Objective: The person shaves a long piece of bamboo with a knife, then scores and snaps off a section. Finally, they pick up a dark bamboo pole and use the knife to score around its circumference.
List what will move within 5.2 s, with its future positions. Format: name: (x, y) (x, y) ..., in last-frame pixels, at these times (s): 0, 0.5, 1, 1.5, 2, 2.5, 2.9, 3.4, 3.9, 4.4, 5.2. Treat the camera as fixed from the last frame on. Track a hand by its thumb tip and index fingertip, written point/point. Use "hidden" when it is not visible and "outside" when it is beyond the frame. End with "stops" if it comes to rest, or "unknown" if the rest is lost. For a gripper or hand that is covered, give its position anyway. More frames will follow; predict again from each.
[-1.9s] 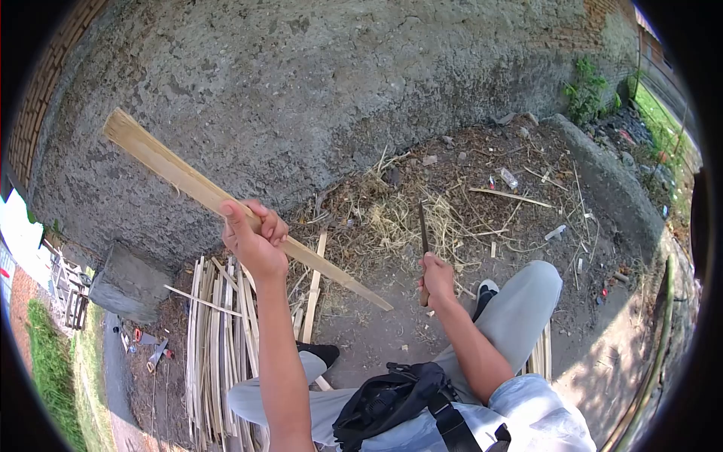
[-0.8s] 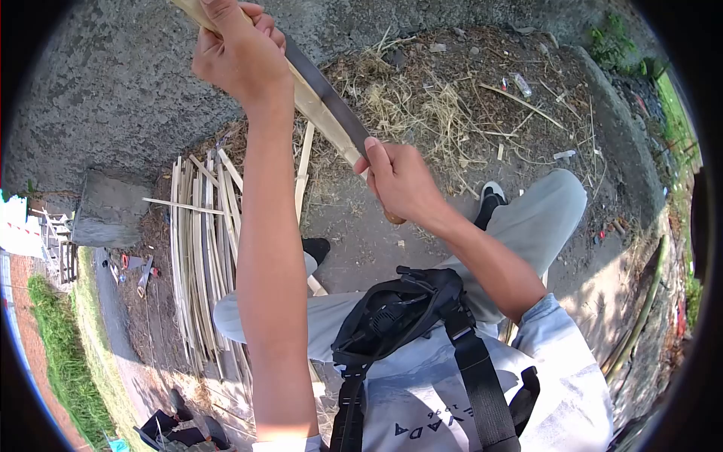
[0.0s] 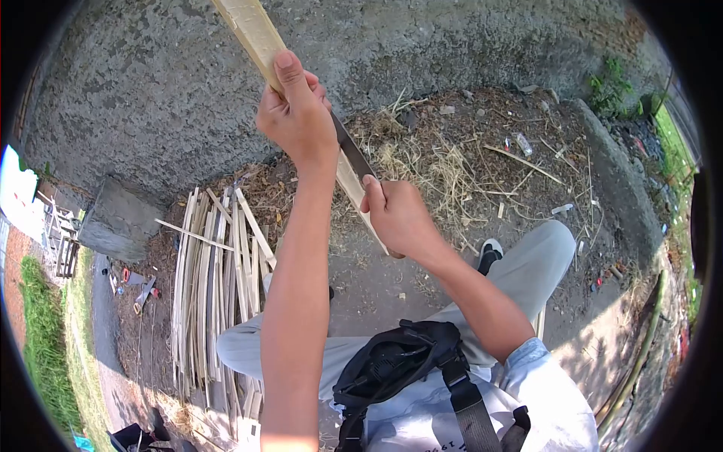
long bamboo strip: (341, 169) (338, 168) (349, 178) (346, 164) (344, 169) (338, 168) (323, 164) (318, 181) (317, 209) (305, 221) (293, 226)
knife with wooden handle: (359, 164) (358, 164) (366, 173) (365, 174) (373, 200) (370, 195) (365, 210) (369, 226) (379, 247) (359, 245) (386, 258)
left hand: (281, 54)/(309, 86) (276, 54)/(308, 83) (292, 56)/(319, 89) (293, 51)/(318, 83) (289, 56)/(317, 87) (281, 65)/(310, 91) (236, 90)/(273, 106) (202, 125)/(247, 125) (171, 175)/(222, 168) (159, 203)/(206, 188) (149, 210)/(192, 197)
right hand: (371, 183)/(375, 218) (367, 178)/(372, 210) (372, 183)/(378, 216) (379, 197)/(382, 225) (382, 218)/(386, 238) (379, 216)/(385, 237) (374, 231)/(380, 246) (378, 244)/(384, 256) (380, 260)/(384, 271) (368, 262)/(372, 267) (385, 277)/(388, 282)

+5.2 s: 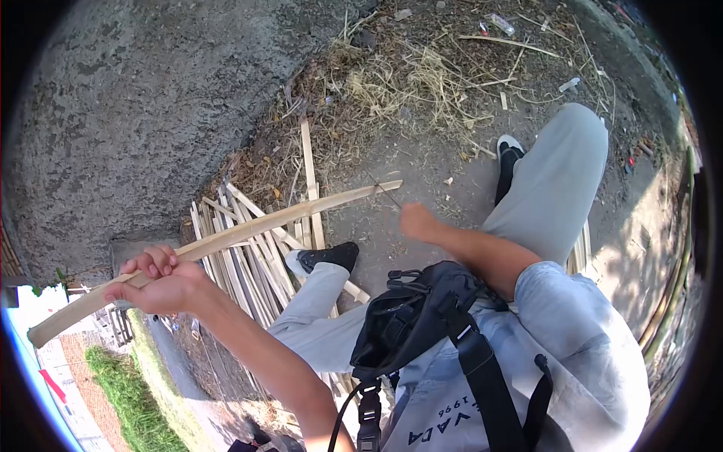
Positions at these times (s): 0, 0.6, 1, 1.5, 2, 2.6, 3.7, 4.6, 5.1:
long bamboo strip: (246, 231) (242, 236) (246, 231) (245, 229) (237, 215) (257, 197) (236, 206) (229, 171) (218, 160)
knife with wooden handle: (391, 198) (389, 205) (419, 203) (421, 211) (395, 194) (408, 192) (537, 45) (459, 117) (451, 125)
left hand: (104, 304)/(133, 264) (107, 311)/(136, 264) (99, 307)/(135, 255) (97, 299)/(134, 251) (91, 266)/(128, 233) (87, 249)/(125, 213) (93, 242)/(123, 213) (91, 191)/(121, 172) (97, 165)/(124, 150)
right hand: (397, 220)/(403, 223) (412, 226)/(413, 226) (432, 227)/(432, 223) (437, 230)/(437, 224) (422, 213)/(426, 215) (422, 213)/(426, 215) (542, 71)/(553, 92) (474, 135)/(470, 127) (476, 130)/(472, 123)

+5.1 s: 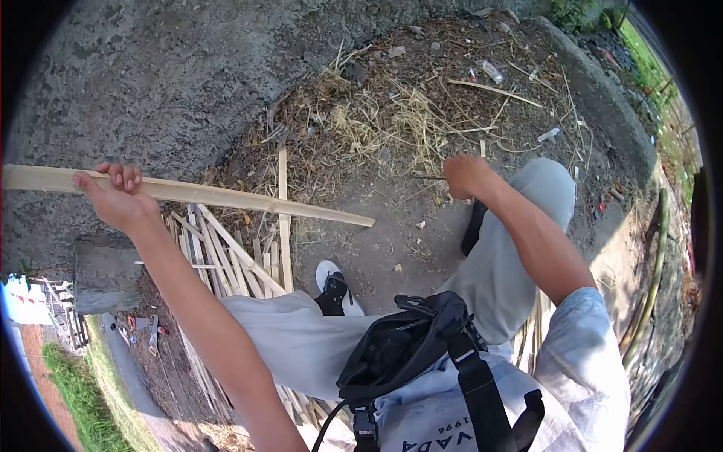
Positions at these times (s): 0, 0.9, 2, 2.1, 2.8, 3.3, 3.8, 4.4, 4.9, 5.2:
long bamboo strip: (203, 194) (164, 207) (177, 214) (179, 216) (178, 189) (176, 182) (180, 186) (188, 168) (192, 164) (197, 162)
knife with wooden handle: (436, 177) (448, 202) (448, 187) (447, 189) (444, 187) (450, 188) stops
left hand: (74, 179)/(105, 166) (67, 203)/(99, 187) (93, 199)/(93, 192) (99, 200)/(93, 194) (111, 174)/(111, 171) (142, 162)/(116, 161) (142, 168)/(135, 169) (172, 159)/(159, 151) (193, 157)/(173, 147) (208, 161)/(189, 151)
right hand: (460, 185)/(456, 177) (464, 200)/(459, 194) (470, 194)/(466, 187) (468, 193)/(465, 188) (466, 192)/(464, 184) (471, 191)/(470, 185) stops

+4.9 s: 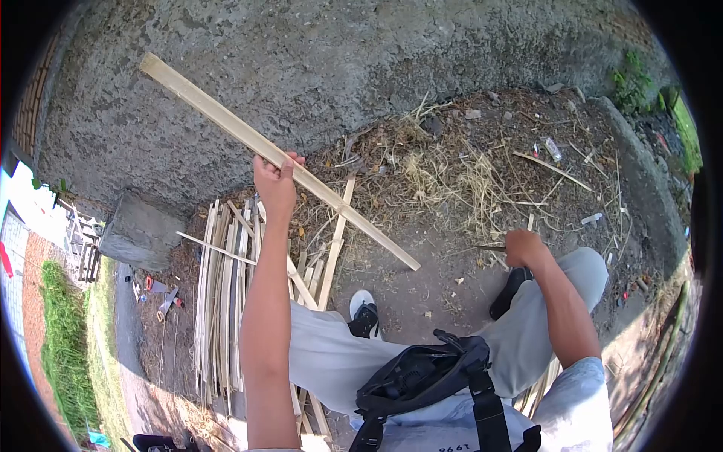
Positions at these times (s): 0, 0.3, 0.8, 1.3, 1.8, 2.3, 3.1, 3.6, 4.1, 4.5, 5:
long bamboo strip: (288, 166) (291, 166) (296, 167) (303, 168) (315, 167) (321, 170) (335, 156) (315, 173) (311, 169) (302, 168) (304, 165)
left hand: (290, 161)/(274, 146) (301, 168)/(287, 154) (321, 180)/(302, 166) (336, 185)/(319, 173) (300, 164)/(316, 168) (330, 175)/(321, 151) (361, 171)/(345, 148) (330, 165)/(318, 155) (295, 144)/(281, 127) (266, 146)/(272, 131) (272, 145)/(284, 137)
right hand: (515, 255)/(514, 249) (515, 254)/(513, 248) (514, 254)/(511, 249) (510, 252)/(508, 247) (505, 252)/(501, 247) (504, 255)/(500, 248) (504, 258)/(500, 249) (506, 258)/(502, 250) (509, 256)/(504, 250) (510, 252)/(507, 249) (501, 239)/(504, 233)

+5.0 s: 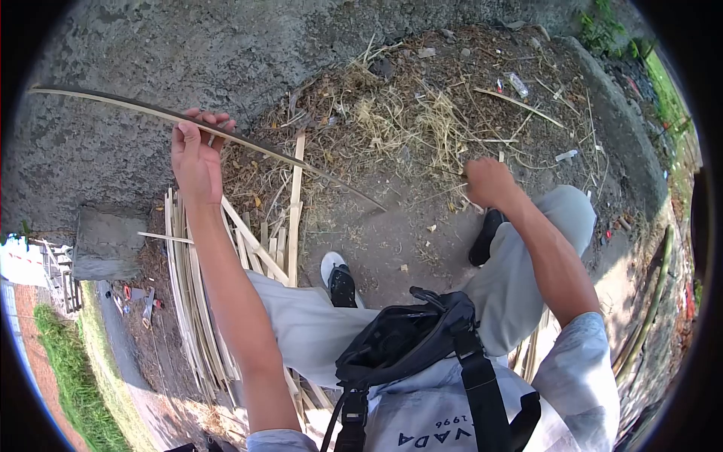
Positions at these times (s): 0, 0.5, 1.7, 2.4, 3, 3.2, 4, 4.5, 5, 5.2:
long bamboo strip: (226, 136) (216, 164) (264, 178) (267, 181) (261, 168) (256, 170) (277, 165) (264, 175) (265, 191) (262, 196)
knife with wooden handle: (461, 186) (393, 160) (340, 202) (366, 210) (357, 211) (358, 213) (347, 187) (351, 194) (324, 185) (311, 184)
left hand: (184, 122)/(199, 108) (163, 126)/(181, 153) (198, 150)/(205, 174) (191, 148)/(205, 178) (176, 126)/(199, 162) (168, 140)/(197, 149) (204, 142)/(236, 154) (190, 145)/(222, 160) (186, 160)/(212, 195) (187, 162)/(207, 198)
right hand: (474, 183)/(476, 177) (412, 179)/(422, 189) (351, 205)/(360, 228) (374, 225)/(379, 241) (379, 228)/(381, 248) (380, 232)/(385, 251) (371, 199)/(365, 229) (357, 202)/(364, 229) (343, 207)/(351, 234) (340, 205)/(348, 228)

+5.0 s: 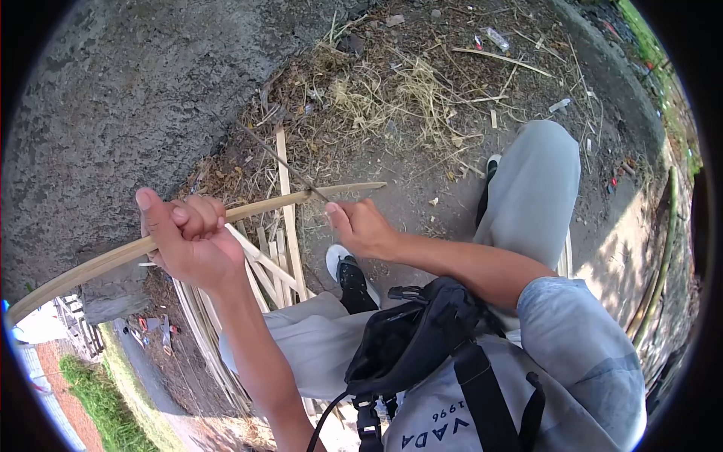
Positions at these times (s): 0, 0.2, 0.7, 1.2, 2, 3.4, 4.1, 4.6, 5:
long bamboo strip: (233, 215) (233, 219) (230, 223) (235, 222) (248, 212) (233, 217) (230, 210) (247, 202) (255, 202)
knife with wooden handle: (307, 183) (293, 185) (325, 183) (356, 186) (334, 199) (363, 193) (356, 194) (374, 187) (360, 189)
left hand: (136, 204)/(175, 234) (139, 204)/(171, 238) (139, 204)/(165, 239) (143, 203)/(169, 239) (152, 199)/(179, 239) (143, 194)/(171, 229) (147, 179)/(172, 217) (159, 171)/(187, 217) (164, 167)/(185, 215)
right hand: (333, 205)/(348, 231) (329, 203)/(344, 225) (346, 200)/(357, 223) (355, 199)/(367, 229) (358, 216)/(369, 242) (370, 210)/(381, 235) (363, 210)/(374, 234) (383, 187)/(391, 217) (375, 206)/(381, 230)

